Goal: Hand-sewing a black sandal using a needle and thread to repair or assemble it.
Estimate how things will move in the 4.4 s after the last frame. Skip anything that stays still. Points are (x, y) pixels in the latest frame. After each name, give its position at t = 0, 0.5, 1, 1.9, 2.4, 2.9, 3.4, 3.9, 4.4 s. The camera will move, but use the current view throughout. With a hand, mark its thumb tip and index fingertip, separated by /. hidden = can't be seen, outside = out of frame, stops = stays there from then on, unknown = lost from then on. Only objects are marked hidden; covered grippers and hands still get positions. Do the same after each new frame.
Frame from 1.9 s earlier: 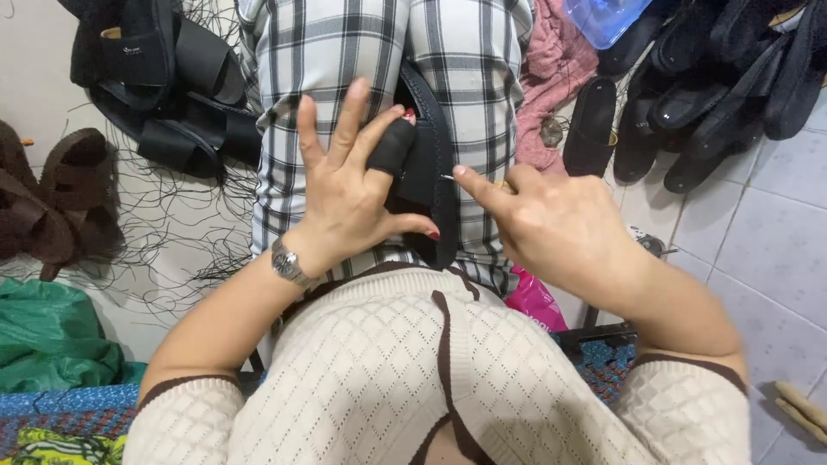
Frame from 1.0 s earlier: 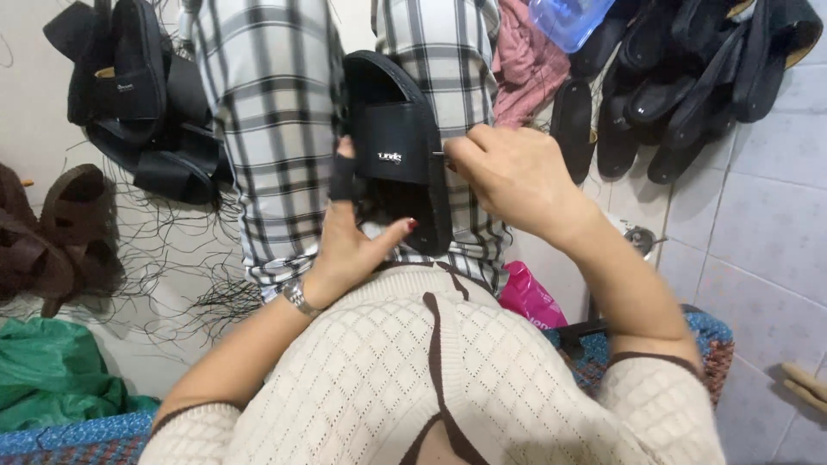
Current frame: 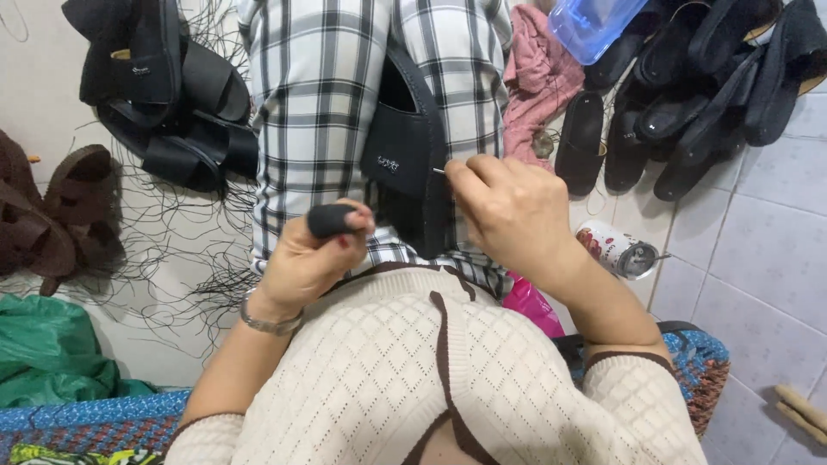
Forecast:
wooden-handled sewing awl: (472, 178) (462, 182) (488, 191) (507, 210) (478, 199) (705, 160) (497, 210) (491, 166) (437, 222)
black sewing thread: (381, 229) hidden hidden (353, 205) (363, 208) (300, 195) (413, 258) (437, 176) hidden
left hand: (363, 243)/(366, 224) (387, 210)/(386, 212) (377, 210)/(370, 192) (335, 221)/(336, 200) (347, 219)/(343, 198) (240, 195)/(216, 181) (365, 289)/(382, 271) (377, 249)/(352, 267) (418, 255)/(395, 257)
right hand: (461, 188)/(451, 171) (446, 193)/(436, 170) (496, 209)/(469, 183) (464, 205)/(468, 189) (467, 185)/(456, 182) (692, 132)/(701, 112) (448, 226)/(448, 231) (442, 158)/(446, 166) (421, 211)/(440, 133)

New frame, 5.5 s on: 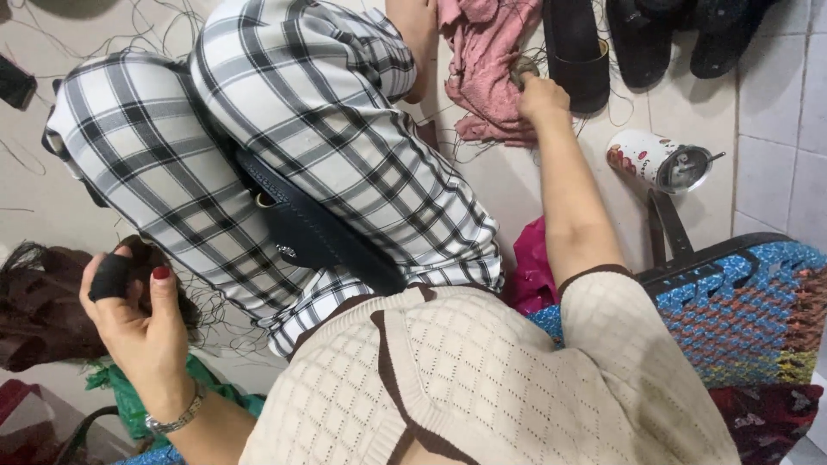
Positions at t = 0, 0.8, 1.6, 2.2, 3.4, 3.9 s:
black slide sandal: (314, 226) (314, 217) (309, 227) (284, 249) (201, 308) (201, 308)
wooden-handled sewing awl: (525, 78) (374, 219) (366, 219) (366, 222) (342, 218) (384, 266)
left hand: (160, 272)/(128, 256) (352, 284)/(252, 188) (383, 262)/(270, 187) (366, 270)/(267, 183) (324, 252)/(314, 250) (265, 298)/(256, 282)
right hand: (528, 98)/(520, 80) (375, 230)/(324, 223) (364, 237)/(330, 220) (365, 235)/(329, 224) (339, 215)/(336, 222) (343, 293)/(336, 225)

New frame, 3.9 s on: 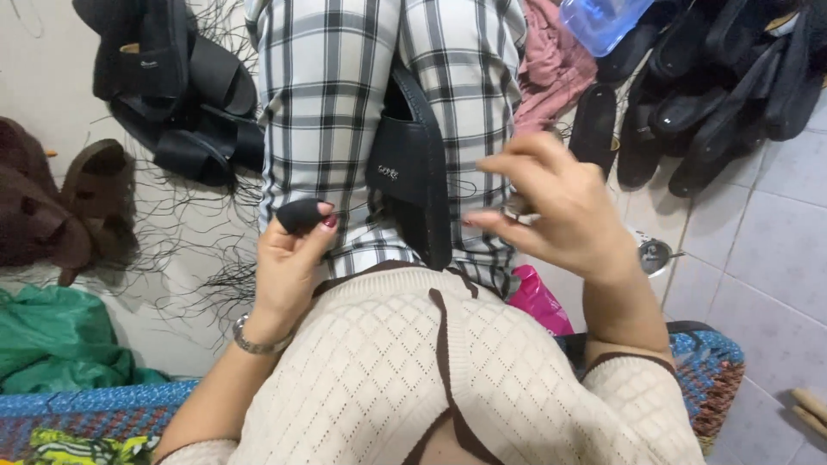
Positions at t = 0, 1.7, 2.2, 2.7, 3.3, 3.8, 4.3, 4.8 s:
wooden-handled sewing awl: (519, 209) hidden (513, 182) (458, 181) (454, 179) (497, 176) (492, 178) (488, 183)
black sewing thread: (463, 189) (304, 213) (461, 187) (396, 225) (393, 214) (351, 251) hidden hidden
left hand: (332, 225)/(330, 207) (214, 223)/(198, 213) (365, 252)/(363, 251) (376, 264)/(347, 281) (368, 247)/(342, 274) (306, 257)/(307, 279) (424, 248)/(393, 121) (440, 243)/(388, 145)

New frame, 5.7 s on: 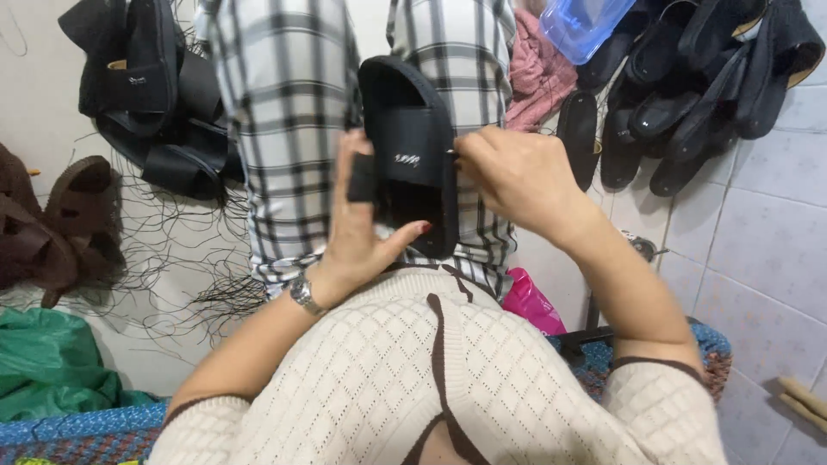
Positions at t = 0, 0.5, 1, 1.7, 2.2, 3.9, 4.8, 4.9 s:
wooden-handled sewing awl: (481, 155) (504, 129) (463, 173) (489, 176) (472, 169) hidden (507, 152) (497, 155)
black sewing thread: hidden hidden (385, 228) (374, 210) hidden (310, 215) (447, 170) (438, 173)
left hand: (426, 222)/(380, 161) (413, 246)/(390, 205) (370, 235)/(371, 229) (348, 239)/(354, 218) (379, 229)/(373, 232) (190, 234)/(169, 230) (359, 228)/(338, 224) (364, 242)/(340, 257)
right hand: (466, 158)/(471, 155) (480, 122)/(472, 112) (422, 195)/(418, 160) (446, 272)/(410, 262) (426, 181)/(426, 159) (790, 115)/(780, 131) (451, 155)/(452, 157) (447, 152)/(447, 157)

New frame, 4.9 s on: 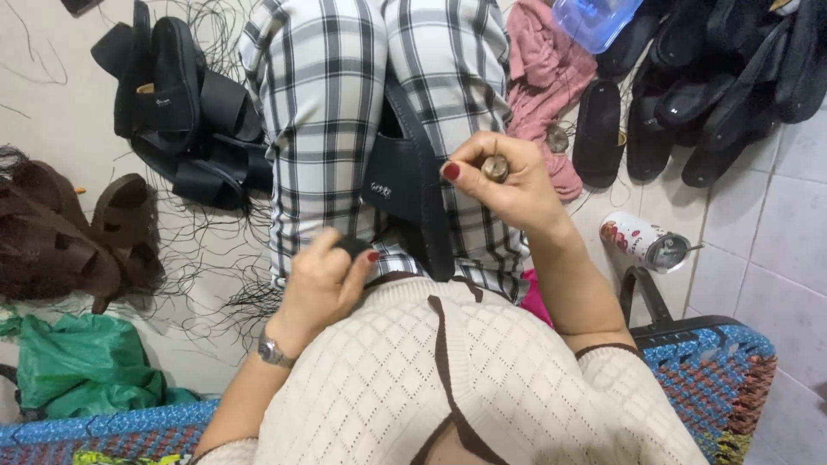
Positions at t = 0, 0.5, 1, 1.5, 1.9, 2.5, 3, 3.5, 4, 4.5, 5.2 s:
black slide sandal: (406, 178) (406, 178) (414, 177) (420, 181) (425, 181) (401, 180) stops
wooden-handled sewing awl: (494, 168) (568, 128) (483, 175) (488, 176) (482, 176) (494, 186) (472, 178) (524, 216) (509, 213) (515, 196) (525, 167)
black sewing thread: (439, 185) (497, 116) hidden hidden hidden (390, 255) (427, 236) (461, 219) (466, 178) (308, 228) (462, 188)
left hand: (371, 254)/(349, 268) (267, 236)/(262, 255) (427, 251)/(391, 127) (462, 237)/(399, 146) (459, 238)/(400, 141) (377, 272)/(387, 256) (400, 217)/(394, 221) (339, 232)/(331, 215) (342, 231)/(333, 215) (210, 240)/(204, 237) (363, 238)/(343, 228)
right hand: (445, 165)/(445, 170) (533, 128)/(518, 99) (499, 182)/(435, 167) (492, 190)/(446, 165) (446, 188)/(433, 171) (391, 253)/(387, 227) (443, 168)/(474, 177) (540, 211)/(528, 205) (501, 216)/(504, 213) (759, 64)/(742, 49) (485, 179)/(480, 182)

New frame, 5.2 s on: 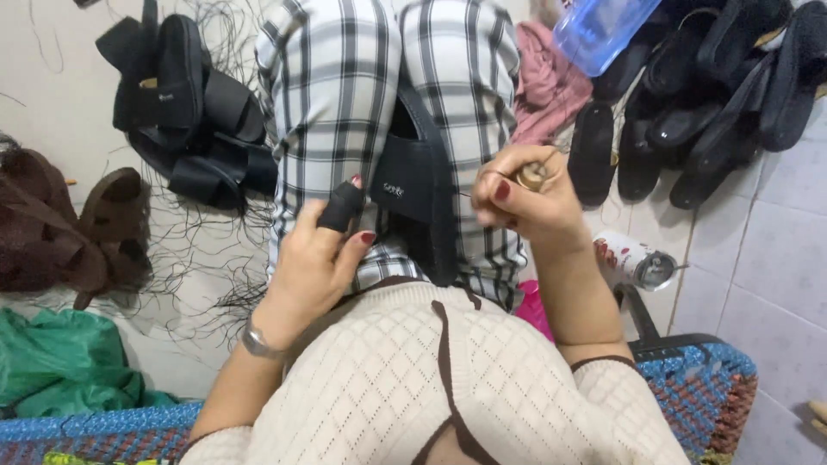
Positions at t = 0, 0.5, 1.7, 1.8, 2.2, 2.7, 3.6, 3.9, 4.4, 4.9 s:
wooden-handled sewing awl: (531, 174) (550, 134) (482, 179) (481, 182) (479, 183) (483, 197) (483, 197) (483, 197) (479, 176) (464, 184)
black sewing thread: (465, 194) (522, 98) hidden hidden hidden (395, 254) (384, 241) (394, 246) (387, 244) (381, 242)
left hand: (365, 238)/(345, 228) (310, 276)/(323, 273) (455, 250)/(404, 129) (454, 249)/(404, 123) (447, 251)/(406, 125) (387, 274)/(391, 256) (364, 265)/(368, 247) (393, 260)/(401, 240) (418, 209)/(410, 212) (368, 254)/(368, 243)
right hand: (489, 186)/(484, 188) (519, 132)/(526, 107) (486, 199)/(448, 166) (479, 196)/(445, 165) (455, 185)/(458, 174) (409, 251)/(399, 225) (459, 238)/(462, 266) (397, 247)/(390, 242) (475, 181)/(472, 181) (440, 203)/(439, 182)

